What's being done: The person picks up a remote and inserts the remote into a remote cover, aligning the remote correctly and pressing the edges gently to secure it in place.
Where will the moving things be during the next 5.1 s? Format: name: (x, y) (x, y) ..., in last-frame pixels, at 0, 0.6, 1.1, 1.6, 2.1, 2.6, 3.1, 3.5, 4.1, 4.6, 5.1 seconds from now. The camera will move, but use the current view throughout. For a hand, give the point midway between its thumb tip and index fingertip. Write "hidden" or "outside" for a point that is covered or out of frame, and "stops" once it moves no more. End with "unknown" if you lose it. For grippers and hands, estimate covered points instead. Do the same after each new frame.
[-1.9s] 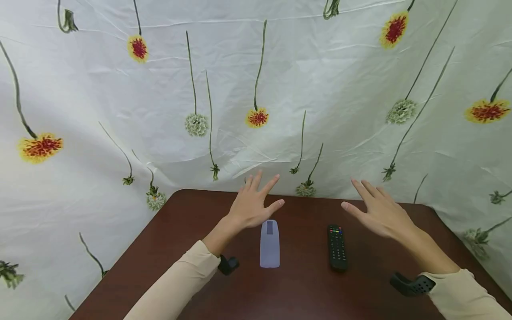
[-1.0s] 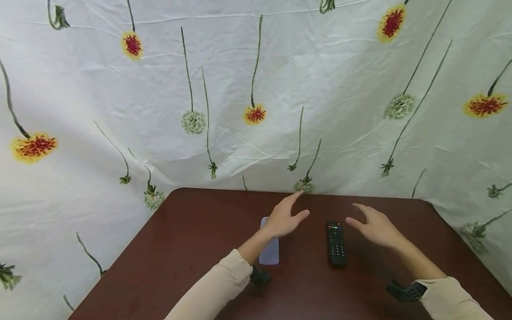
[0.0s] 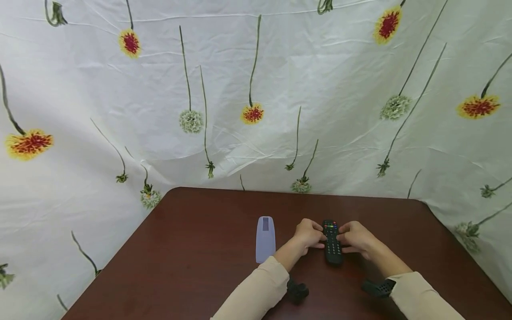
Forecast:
black remote control: (332, 242) (334, 239) (333, 231) (324, 214) (311, 203) (304, 198) (299, 199) (298, 197) (298, 195) (300, 195) (298, 199)
left hand: (315, 234) (318, 231) (317, 223) (309, 206) (296, 195) (288, 191) (283, 193) (281, 192) (282, 193) (283, 194) (282, 200)
right hand: (327, 233) (329, 231) (328, 223) (319, 205) (306, 194) (299, 188) (293, 188) (291, 186) (291, 188) (292, 191) (293, 197)

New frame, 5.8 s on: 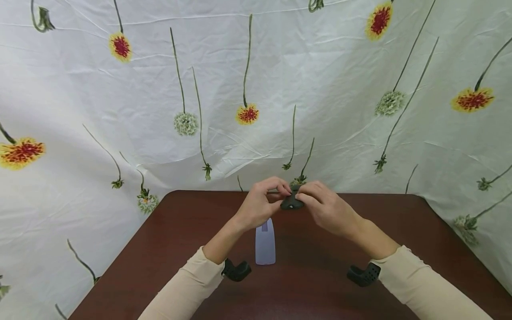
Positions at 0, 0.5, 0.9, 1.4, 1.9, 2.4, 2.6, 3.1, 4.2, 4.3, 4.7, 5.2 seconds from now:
black remote control: (292, 203) (294, 198) (295, 198) (295, 197) (293, 195) (292, 192) (291, 191) (290, 191) (283, 187) stops
left hand: (279, 200) (279, 201) (281, 194) (282, 191) (278, 189) (276, 187) (276, 186) (275, 187) (270, 184) (269, 184) (264, 185) (256, 186)
right hand: (289, 198) (289, 202) (290, 201) (291, 200) (291, 188) (290, 185) (288, 184) (285, 185) (276, 181) stops

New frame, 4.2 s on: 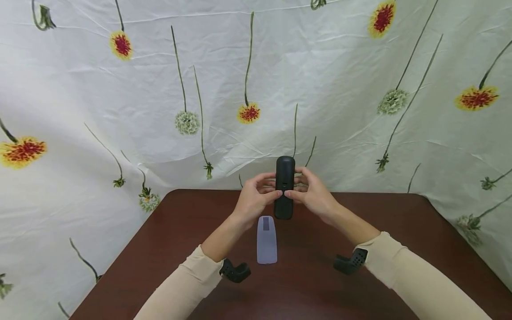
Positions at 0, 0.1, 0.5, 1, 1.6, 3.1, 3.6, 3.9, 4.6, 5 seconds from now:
black remote control: (285, 187) (284, 187) (284, 186) (283, 186) (282, 187) (280, 196) (279, 199) (277, 202) (275, 206) (275, 207)
left hand: (271, 184) (270, 184) (265, 184) (258, 186) (251, 191) (252, 219) stops
right hand: (277, 180) (276, 181) (276, 180) (274, 180) (274, 183) (273, 191) (271, 195) (269, 197) (266, 202) (265, 203)

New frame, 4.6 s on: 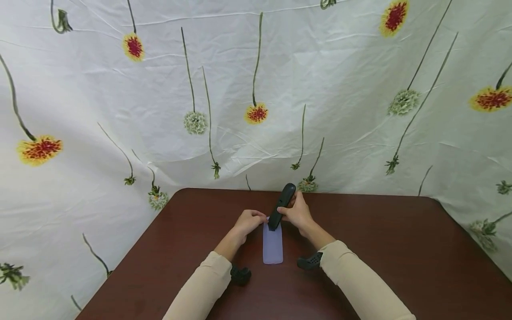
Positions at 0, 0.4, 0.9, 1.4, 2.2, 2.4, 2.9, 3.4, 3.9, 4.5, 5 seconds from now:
black remote control: (282, 206) (282, 207) (281, 208) (279, 207) (277, 210) (277, 210) (276, 209) (276, 206) (282, 199) (286, 190) (295, 185)
translucent lavender remote cover: (273, 241) (272, 242) (273, 242) (272, 241) (272, 243) (272, 243) (273, 242) (273, 240) (277, 233) (280, 226) (288, 220)
left hand: (257, 219) (258, 219) (258, 219) (257, 219) (258, 219) (258, 219) (257, 217) (257, 213) (260, 207) (263, 199) (271, 193)
right hand: (273, 203) (272, 203) (270, 204) (268, 205) (267, 209) (267, 209) (265, 207) (266, 202) (272, 195) (277, 187) (286, 180)

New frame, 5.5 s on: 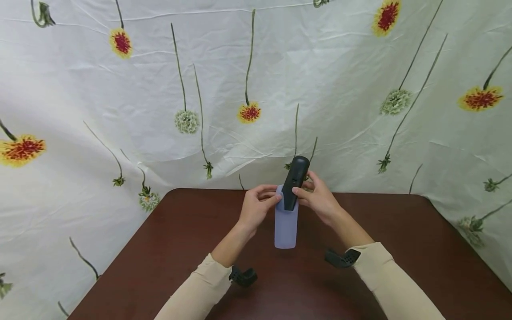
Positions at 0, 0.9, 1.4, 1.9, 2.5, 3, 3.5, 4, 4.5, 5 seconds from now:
black remote control: (294, 182) (305, 182) (305, 183) (302, 185) (301, 184) (300, 185) (291, 176) stops
translucent lavender remote cover: (286, 220) (289, 219) (291, 221) (290, 225) (292, 223) (293, 227) (288, 218) stops
left hand: (270, 192) (275, 189) (277, 189) (276, 191) (282, 198) (283, 201) (275, 192) stops
right hand: (285, 178) (294, 175) (298, 173) (293, 176) (293, 175) (293, 176) (293, 187) (288, 199) (288, 200) (284, 203)

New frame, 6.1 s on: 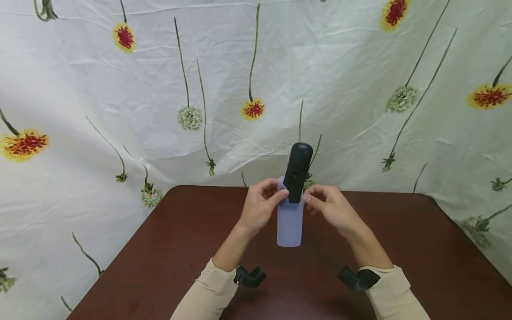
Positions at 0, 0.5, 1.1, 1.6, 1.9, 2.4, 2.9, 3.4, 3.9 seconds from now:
black remote control: (298, 172) (295, 171) (300, 175) (302, 176) (302, 178) (300, 175) (297, 178) (298, 180) (298, 184)
right hand: (294, 198) (292, 196) (290, 187) (289, 191) (289, 192) (292, 183) (291, 182) (287, 191) (288, 192)

